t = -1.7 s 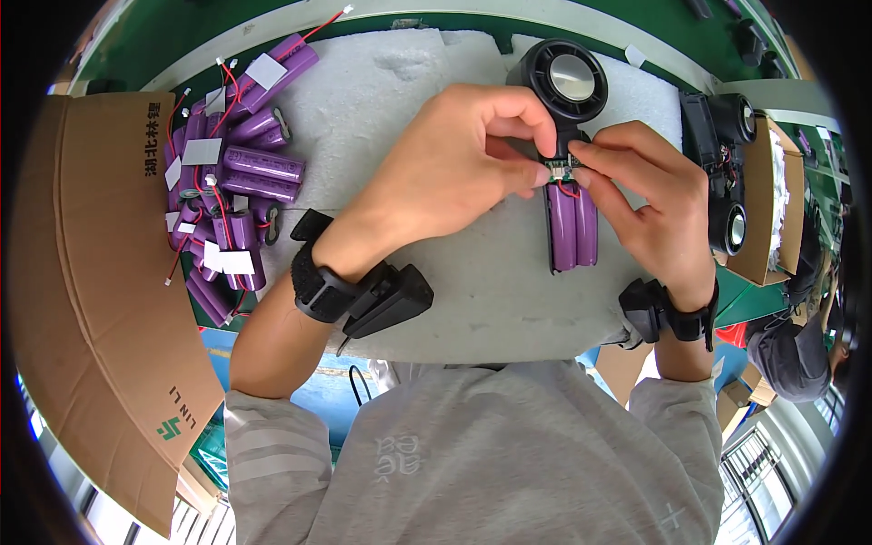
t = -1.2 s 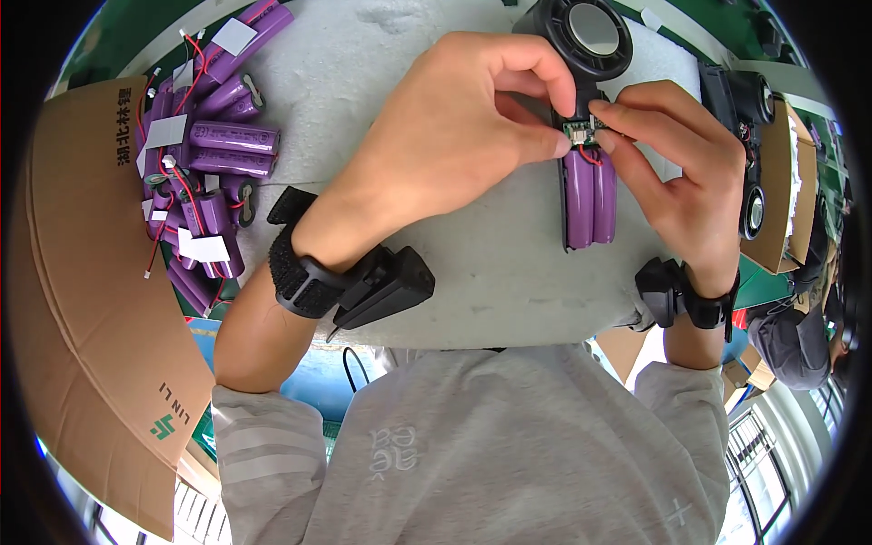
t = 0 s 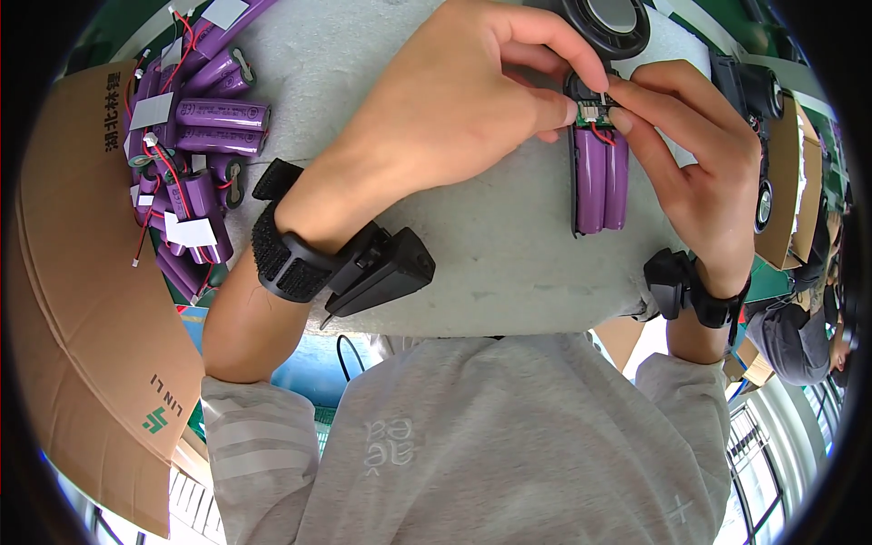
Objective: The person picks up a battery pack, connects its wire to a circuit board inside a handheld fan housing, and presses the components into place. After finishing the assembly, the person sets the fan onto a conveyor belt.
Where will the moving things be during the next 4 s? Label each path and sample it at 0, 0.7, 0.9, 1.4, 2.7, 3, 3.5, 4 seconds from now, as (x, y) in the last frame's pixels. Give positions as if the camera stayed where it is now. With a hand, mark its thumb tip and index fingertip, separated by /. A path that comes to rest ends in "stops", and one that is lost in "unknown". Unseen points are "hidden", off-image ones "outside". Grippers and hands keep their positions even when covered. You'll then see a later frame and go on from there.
black handheld fan with purple battery: (594, 112) (617, 117) (617, 118) (636, 107) (626, 105) (615, 106) (609, 76) (605, 73)
left hand: (580, 112)/(602, 93) (548, 108)/(590, 104) (561, 117)/(595, 105) (598, 119)/(621, 84) unknown
right hand: (626, 116)/(617, 85) (628, 113)/(614, 74) (625, 117)/(604, 79) (649, 122)/(620, 49) (627, 118)/(615, 44) (619, 106)/(601, 40) (607, 102)/(595, 48) (591, 156)/(590, 120)

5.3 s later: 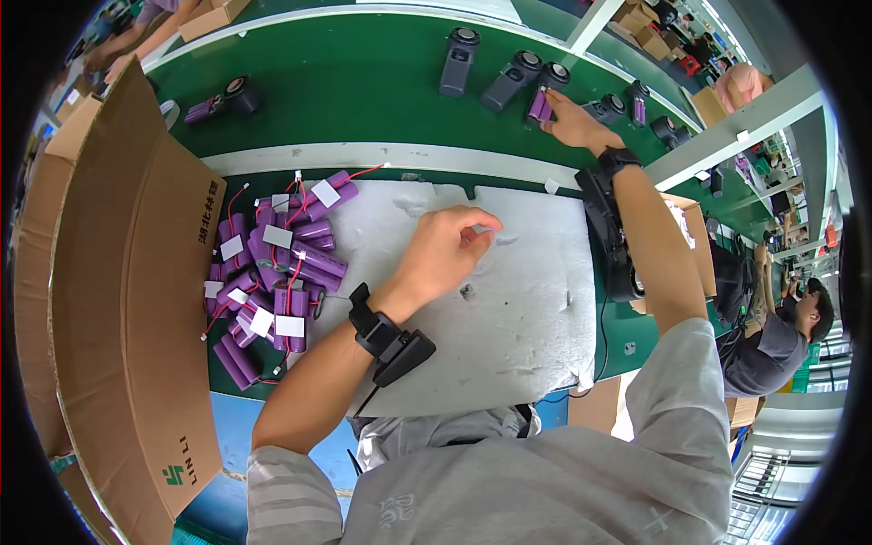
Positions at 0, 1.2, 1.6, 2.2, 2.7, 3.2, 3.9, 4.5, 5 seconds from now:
black handheld fan with purple battery: (545, 97) (568, 114) stops
black handheld fan housing: (609, 238) (612, 247) (616, 260) (501, 237) (511, 273) (513, 249) (504, 237) stops
purple battery pack: (326, 196) (326, 196) (326, 196) (326, 196) (326, 196) (437, 167) (548, 241) (530, 261) (533, 254)
small green circuit board: hidden hidden hidden hidden (504, 251) (504, 234) (480, 233) (484, 249) (486, 246)
left hand: (488, 235)/(495, 225) (494, 248)/(502, 239) (498, 245)/(506, 239) (519, 240)/(497, 184) (507, 262)/(520, 221) (498, 248)/(504, 229) (482, 249)/(488, 231) (476, 256)/(489, 241) (467, 252)/(481, 239)
right hand: (542, 120)/(548, 90) (595, 223)/(587, 194) (607, 217)/(607, 191) (527, 322)/(510, 316) (395, 169)/(390, 154) (490, 80)/(469, 93) (524, 224)/(524, 202) (500, 254)/(524, 255) (505, 259)/(522, 253)

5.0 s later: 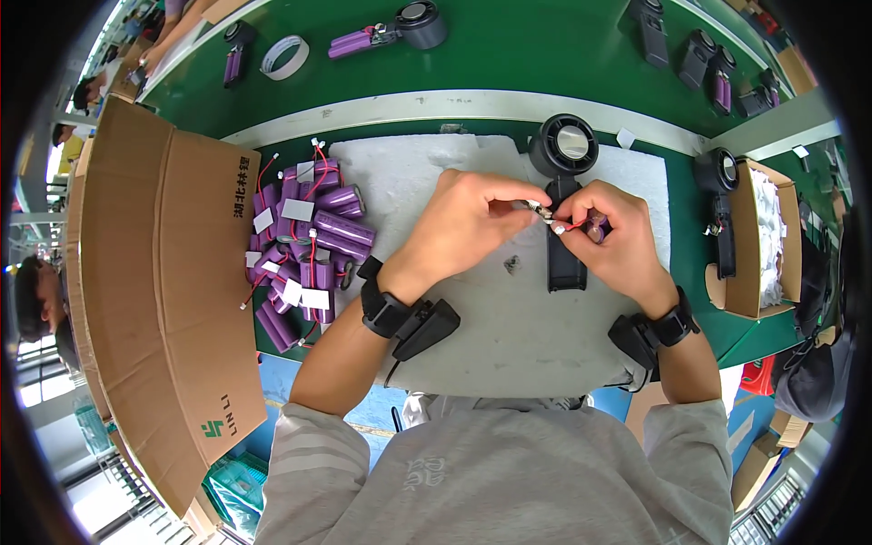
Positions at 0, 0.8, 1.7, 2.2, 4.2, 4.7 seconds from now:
left hand: (519, 216)/(535, 202) (533, 228)/(532, 210) (550, 208)/(540, 218) (541, 210)/(539, 211) (534, 223)/(543, 187) (534, 222)/(553, 180)
right hand: (564, 227)/(583, 223) (559, 225)/(571, 219) (551, 221)/(551, 209) (554, 216)/(554, 208) (551, 221)/(551, 216) (555, 211)/(561, 186)

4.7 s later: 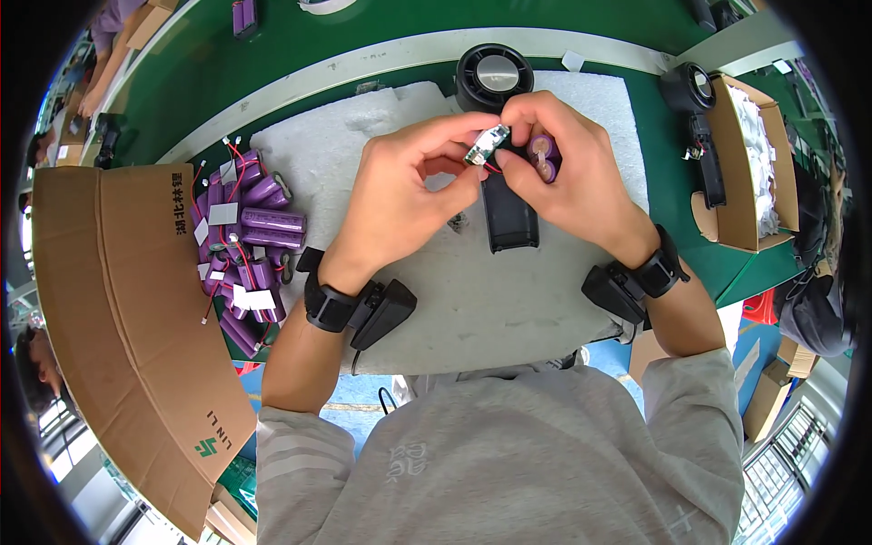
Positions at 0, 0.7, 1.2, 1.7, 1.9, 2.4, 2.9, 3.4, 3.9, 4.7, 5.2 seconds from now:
black handheld fan housing: (504, 157) (504, 157) (504, 157) (504, 157) (504, 157) (502, 148) (505, 149) (504, 148) (505, 149) (480, 138) (480, 138)
purple battery pack: (544, 155) (543, 153) (544, 157) (546, 154) (551, 145) (562, 145) (560, 151) (560, 151) (564, 152) (556, 151) (548, 145)
small green circuit board: (486, 144) (499, 141) (498, 140) (502, 139) (499, 134) (506, 146) (505, 147) (504, 146) (505, 145) (483, 137) (484, 138)
left hand: (480, 172)/(492, 120) (472, 161)/(484, 129) (471, 161)/(481, 133) (473, 164)/(480, 135) (491, 173)/(485, 125) (495, 178)/(490, 123) (498, 173)/(489, 123) (496, 171)/(485, 123) (496, 151)/(504, 124) (467, 151)/(491, 127) (467, 159)/(488, 128)
right hand: (501, 155)/(502, 125) (494, 157)/(506, 125) (494, 158)/(492, 114) (497, 155)/(495, 118) (498, 147)/(498, 116) (521, 151)/(523, 136) (517, 152)/(513, 132) (513, 152)/(517, 129) (516, 151)/(520, 132) (557, 184)/(524, 134) (573, 148)/(570, 134)

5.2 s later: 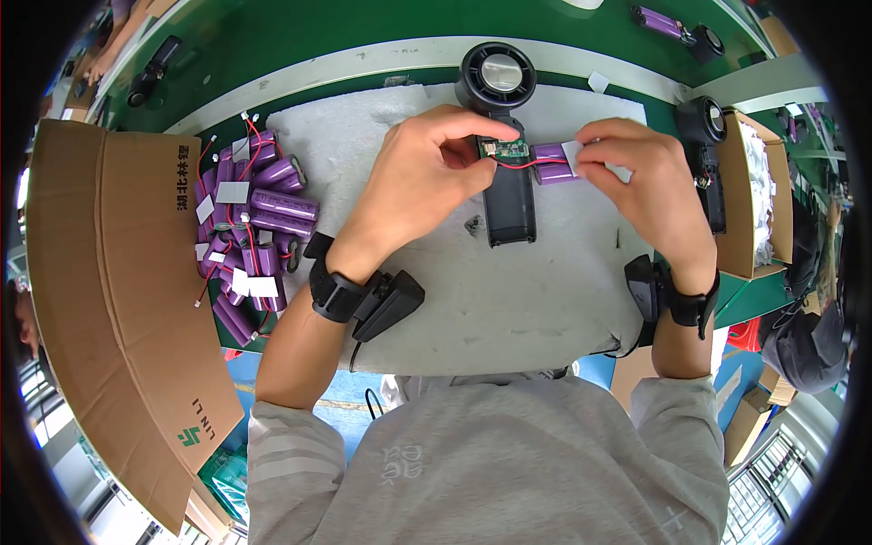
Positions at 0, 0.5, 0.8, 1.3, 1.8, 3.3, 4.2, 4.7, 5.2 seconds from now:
right hand: (588, 167)/(587, 153) (581, 177)/(585, 163) (580, 177)/(584, 165) (584, 177)/(586, 165) (587, 175)/(587, 162) (586, 178)/(592, 169) (587, 181)/(590, 169) (586, 181)/(591, 172) (599, 179)/(600, 170)

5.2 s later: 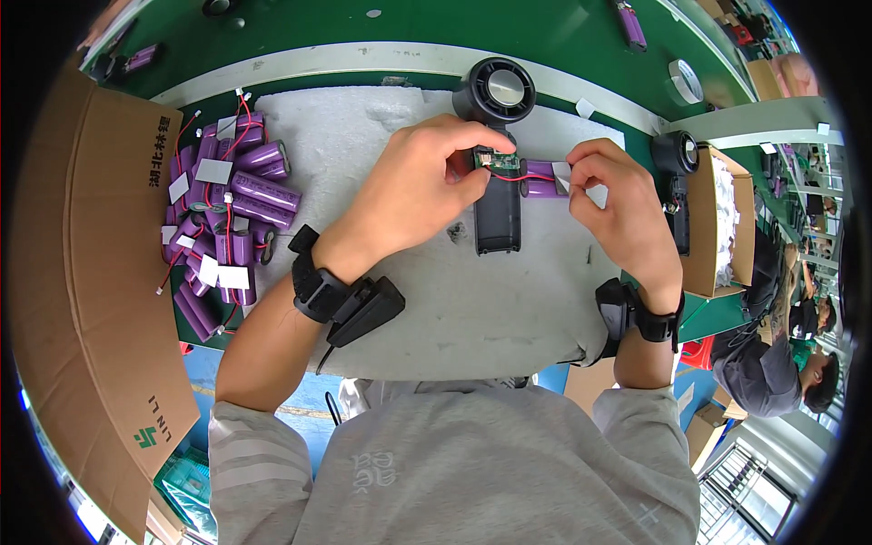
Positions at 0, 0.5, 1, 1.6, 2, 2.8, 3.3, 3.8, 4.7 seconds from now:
purple battery pack: (553, 178) (557, 178) (555, 178) (561, 225) (559, 240) (529, 224) (504, 223) (505, 219) (500, 217)
right hand: (579, 196)/(582, 188) (577, 180)/(582, 175) (707, 151)/(719, 139) (553, 230)/(535, 166) (570, 281)/(521, 172) (552, 282)/(517, 183) (516, 264)/(495, 189) (522, 263)/(498, 200) (518, 261)/(501, 208)

